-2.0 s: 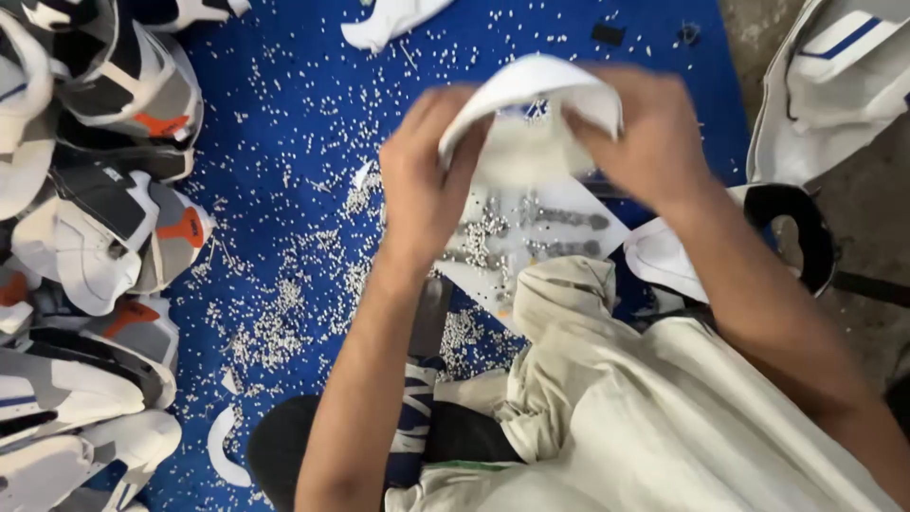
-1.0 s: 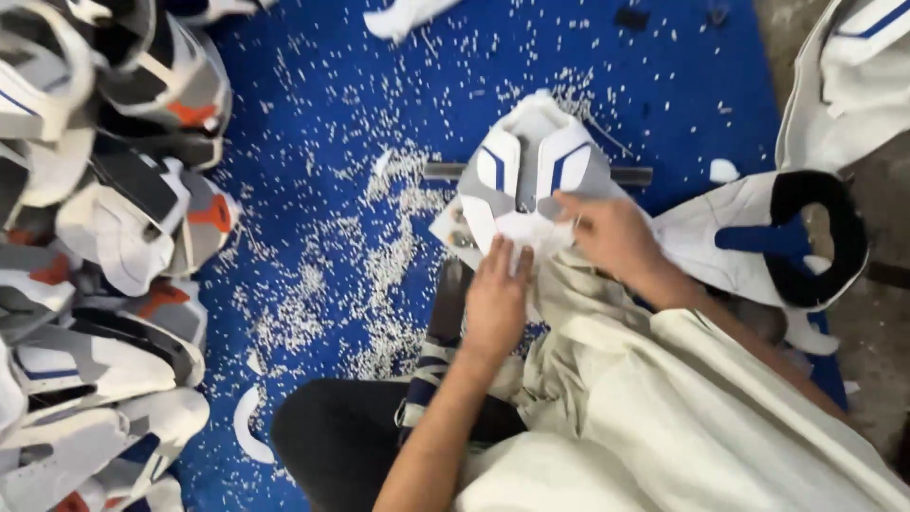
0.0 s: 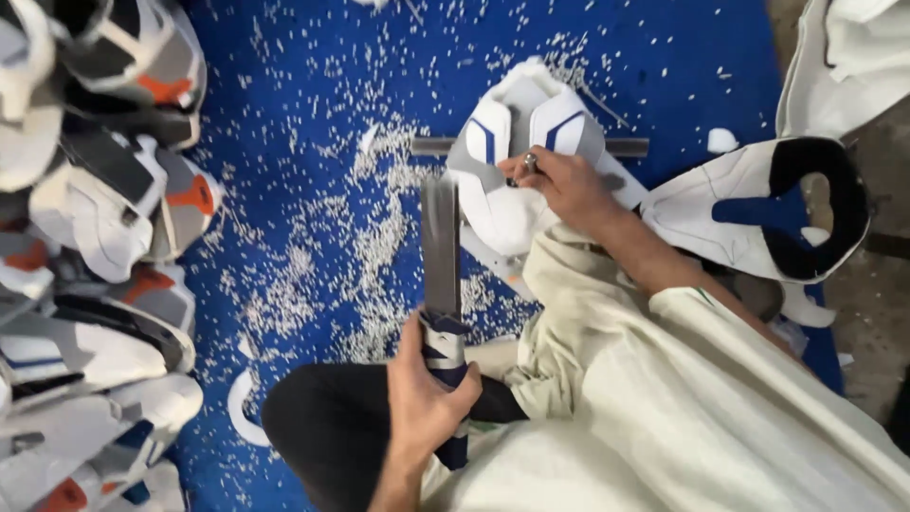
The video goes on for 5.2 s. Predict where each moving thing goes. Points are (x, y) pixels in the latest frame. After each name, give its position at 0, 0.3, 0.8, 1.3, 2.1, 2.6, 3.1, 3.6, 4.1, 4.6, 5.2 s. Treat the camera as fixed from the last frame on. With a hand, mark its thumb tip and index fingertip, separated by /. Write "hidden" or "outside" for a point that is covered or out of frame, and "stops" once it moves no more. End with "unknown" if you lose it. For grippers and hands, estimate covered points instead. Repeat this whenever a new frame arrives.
flat metal bar with wrapped handle: (442, 299) (404, 401) (460, 281) (498, 244) (438, 283) (431, 278) (453, 240) (479, 229) (314, 465) (434, 259) (432, 258)
thin metal hole punch: (530, 164) (533, 179) (541, 147) (543, 135) (546, 115) (553, 103) (565, 87) (569, 86) (499, 152) (507, 131) (506, 120)
left hand: (475, 365)/(439, 313) (500, 321)/(470, 309) (507, 332)/(466, 324) (514, 307)/(483, 289) (511, 299)/(469, 290) (506, 307)/(467, 289) (498, 301)/(462, 287) (502, 292)/(476, 266) (464, 397)/(405, 374) (478, 320)/(440, 308) (481, 317)/(444, 298)
right hand: (524, 177)/(523, 174) (523, 185)/(508, 167) (533, 142)/(524, 152) (535, 166)/(525, 163) (537, 107)/(528, 114) (547, 90)/(539, 103) (560, 73)/(550, 86) (569, 74)/(554, 85) (493, 160)/(488, 160) (500, 132)/(494, 143) (496, 120)/(490, 129)

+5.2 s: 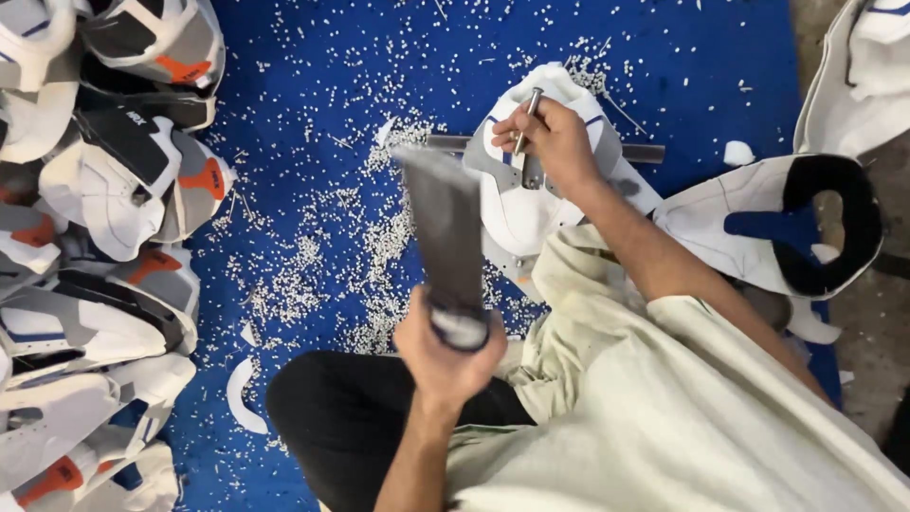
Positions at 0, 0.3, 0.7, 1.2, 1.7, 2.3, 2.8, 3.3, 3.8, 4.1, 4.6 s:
black and white shoe upper: (771, 225) (771, 225) (771, 225) (771, 225) (771, 225) (771, 225) (739, 254) (542, 196) outside (538, 151) (535, 158)
flat metal bar with wrapped handle: (448, 256) (481, 224) (474, 267) (472, 272) (392, 413) (443, 297) stops
thin metal hole punch: (526, 122) (519, 131) (511, 141) (520, 120) (518, 101) (738, 199) (705, 196) (660, 193) hidden hidden hidden
left hand: (495, 317)/(458, 296) (495, 289)/(467, 273) (497, 278)/(468, 266) (499, 270)/(468, 257) (489, 279)/(452, 258) (457, 251)/(420, 218) (333, 175)/(312, 159) (514, 215)/(448, 145) (506, 57)/outside (510, 239)/(526, 206) (529, 260)/(537, 226)
right hand: (516, 121)/(509, 130) (514, 144)/(500, 138) (511, 140)/(502, 137) (513, 126)/(506, 124) (506, 103)/(506, 104) (720, 197)/(710, 180) (766, 220)/(757, 209) (628, 189)/(636, 165) (608, 20)/outside (591, 231)/(564, 191) (583, 255)/(555, 216)

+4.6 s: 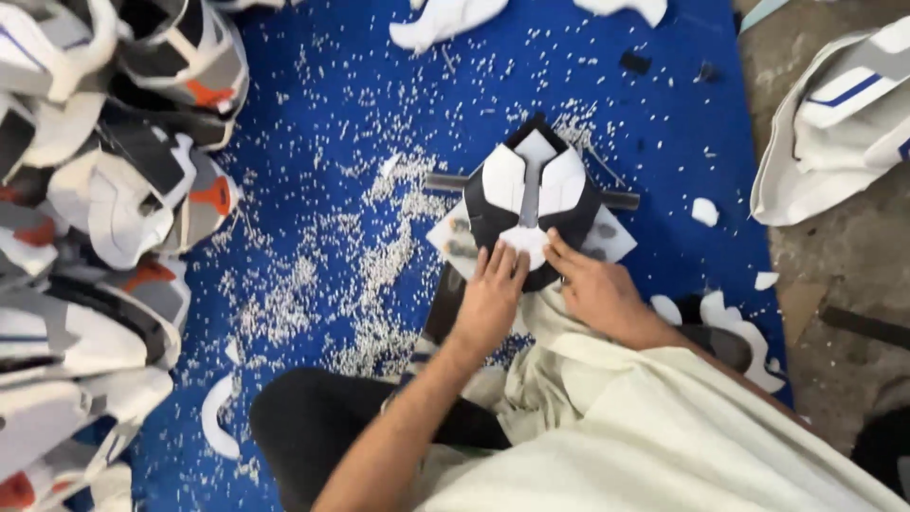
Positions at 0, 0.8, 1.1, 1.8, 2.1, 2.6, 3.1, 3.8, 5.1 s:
flat metal bar with wrapped handle: (441, 316) (453, 314) (443, 331) (504, 289) (470, 267) (510, 266) (511, 261) (505, 254) (437, 288)
thin metal hole punch: hidden (578, 194) (547, 200) (552, 190) (554, 186) hidden hidden (562, 154) (510, 194)
left hand: (516, 294)/(526, 263) (452, 372)/(431, 319) (440, 393)/(409, 335) (510, 338)/(481, 308) (496, 339)/(463, 329) (510, 329)/(484, 306) (510, 327)/(480, 305) (513, 328)/(478, 311) (477, 351)/(444, 343)
right hand: (567, 292)/(543, 255) (567, 189)/(564, 188) (538, 199)/(538, 199) (532, 226)/(510, 208) (549, 177)/(541, 189) (541, 221)/(520, 202) (545, 205)/(533, 195) (559, 142)/(551, 152) (501, 196)/(494, 194)

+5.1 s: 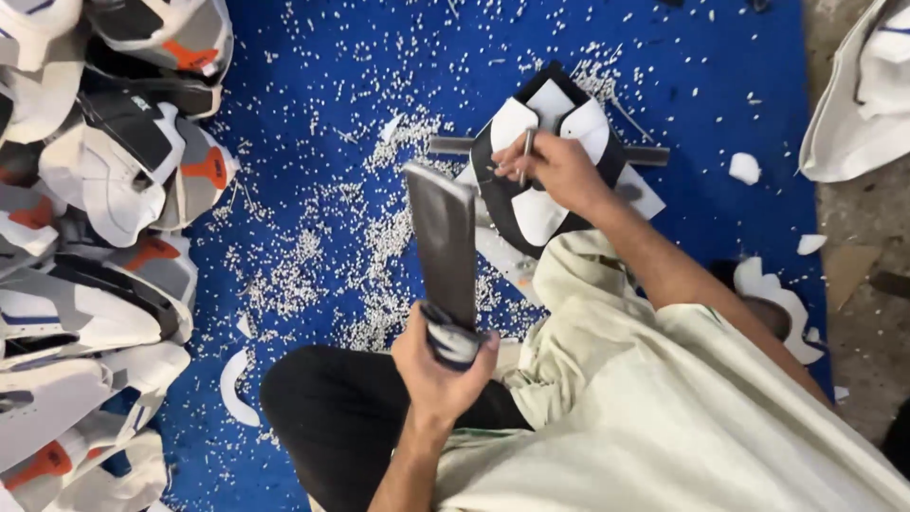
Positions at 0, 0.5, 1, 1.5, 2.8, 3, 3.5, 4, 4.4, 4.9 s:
black and white shoe upper: (543, 159) (543, 159) (543, 159) (543, 159) (543, 159) (543, 159) (543, 159) (528, 92) (385, 225) (269, 333)
flat metal bar with wrapped handle: (445, 267) (493, 245) (398, 448) (439, 327) (482, 222) (347, 290) (458, 306) (484, 316) stops
thin metal hole punch: (526, 156) (529, 147) (532, 137) (532, 132) (540, 108) (540, 89) (634, 82) (648, 153) hidden hidden
white square cutting board: (549, 208) (549, 208) (549, 208) (549, 208) (549, 208) (549, 208) (549, 208) (549, 208) (544, 196) (568, 192)
left hand: (491, 333)/(455, 323) (500, 307)/(475, 291) (479, 385)/(423, 364) (516, 335)/(482, 298) (496, 281)/(471, 268) (498, 313)/(442, 294) (465, 366)/(425, 354) (462, 95)/(442, 87) (487, 184)/(453, 142) (512, 175)/(489, 147)
right hand: (517, 159)/(508, 157) (533, 198)/(499, 174) (522, 140)/(515, 145) (525, 129)/(519, 133) (530, 108)/(525, 114) (528, 84)/(526, 92) (646, 63)/(626, 68) (641, 153)/(641, 138) (631, 178)/(649, 161) outside

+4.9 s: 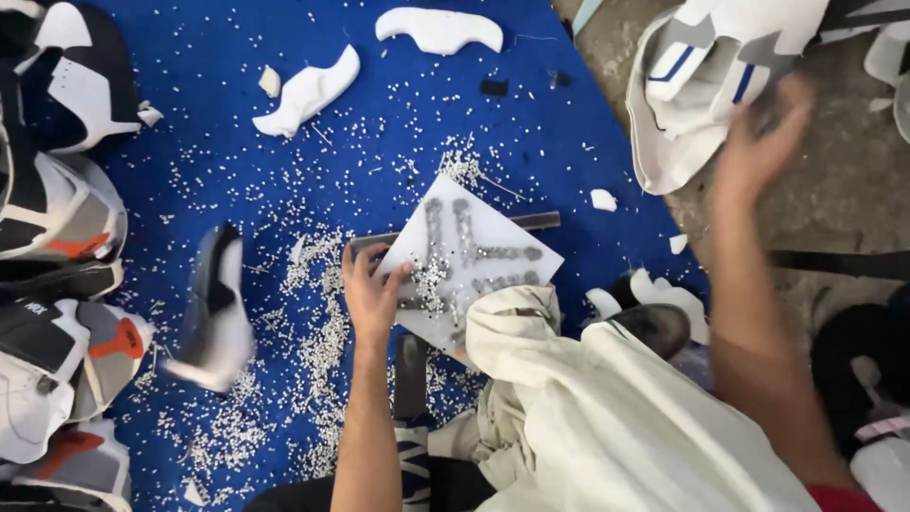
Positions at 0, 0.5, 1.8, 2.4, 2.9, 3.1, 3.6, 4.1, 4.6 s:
white and grey shoe upper with blue stripes: (718, 60) (437, 269) (444, 241) (439, 247) stops
flat metal bar with wrapped handle: (411, 412) (411, 412) (411, 412) (411, 412) (369, 425) (329, 412) (404, 343) outside (367, 454)
thin metal hole punch: hidden hidden hidden (514, 230) (453, 234) (452, 243) (466, 239) (455, 237) (456, 226)
white square cutting board: (464, 265) (451, 289) stops
left hand: (411, 265)/(383, 247) (439, 344)/(396, 288) (460, 334)/(452, 301) (375, 452)/(343, 433) (415, 468)/(371, 425) (408, 465)/(351, 403) (458, 391)/(423, 377) (437, 451)/(386, 441) (452, 390)/(407, 377)
right hand: (733, 113)/(782, 82) (482, 333)/(465, 319) (503, 310)/(479, 283) (501, 237)/(489, 228) (449, 246)/(444, 246) (450, 252)/(446, 257) (462, 247)/(451, 244) (449, 241)/(440, 244) (449, 226)/(444, 230)

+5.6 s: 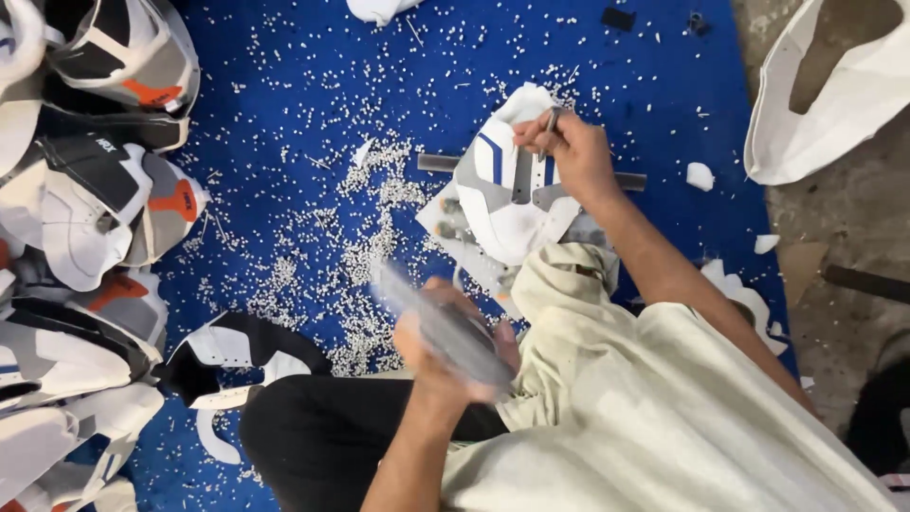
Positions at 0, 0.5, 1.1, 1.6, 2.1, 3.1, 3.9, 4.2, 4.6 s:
flat metal bar with wrapped handle: (444, 327) (479, 236) (502, 224) (367, 323) (440, 276) (402, 352) (429, 254) (395, 282) (447, 227)
thin metal hole punch: (549, 131) (561, 107) (568, 113) (505, 165) (510, 158) (504, 163) (504, 141) (511, 125) hidden
left hand: (503, 312)/(467, 295) (494, 307)/(460, 299) (501, 294)/(467, 268) (470, 365)/(426, 346) (479, 329)/(449, 313) (472, 316)/(451, 313) (478, 305)/(443, 296) (474, 337)/(435, 308) (476, 290)/(445, 277)
right hand: (539, 129)/(536, 136) (559, 96)/(548, 108) (555, 129)/(545, 127) (497, 165)/(490, 167) (502, 163)/(492, 161) (491, 173)/(485, 168) (507, 117)/(503, 121) (503, 118)/(500, 127) (497, 153)/(487, 151)

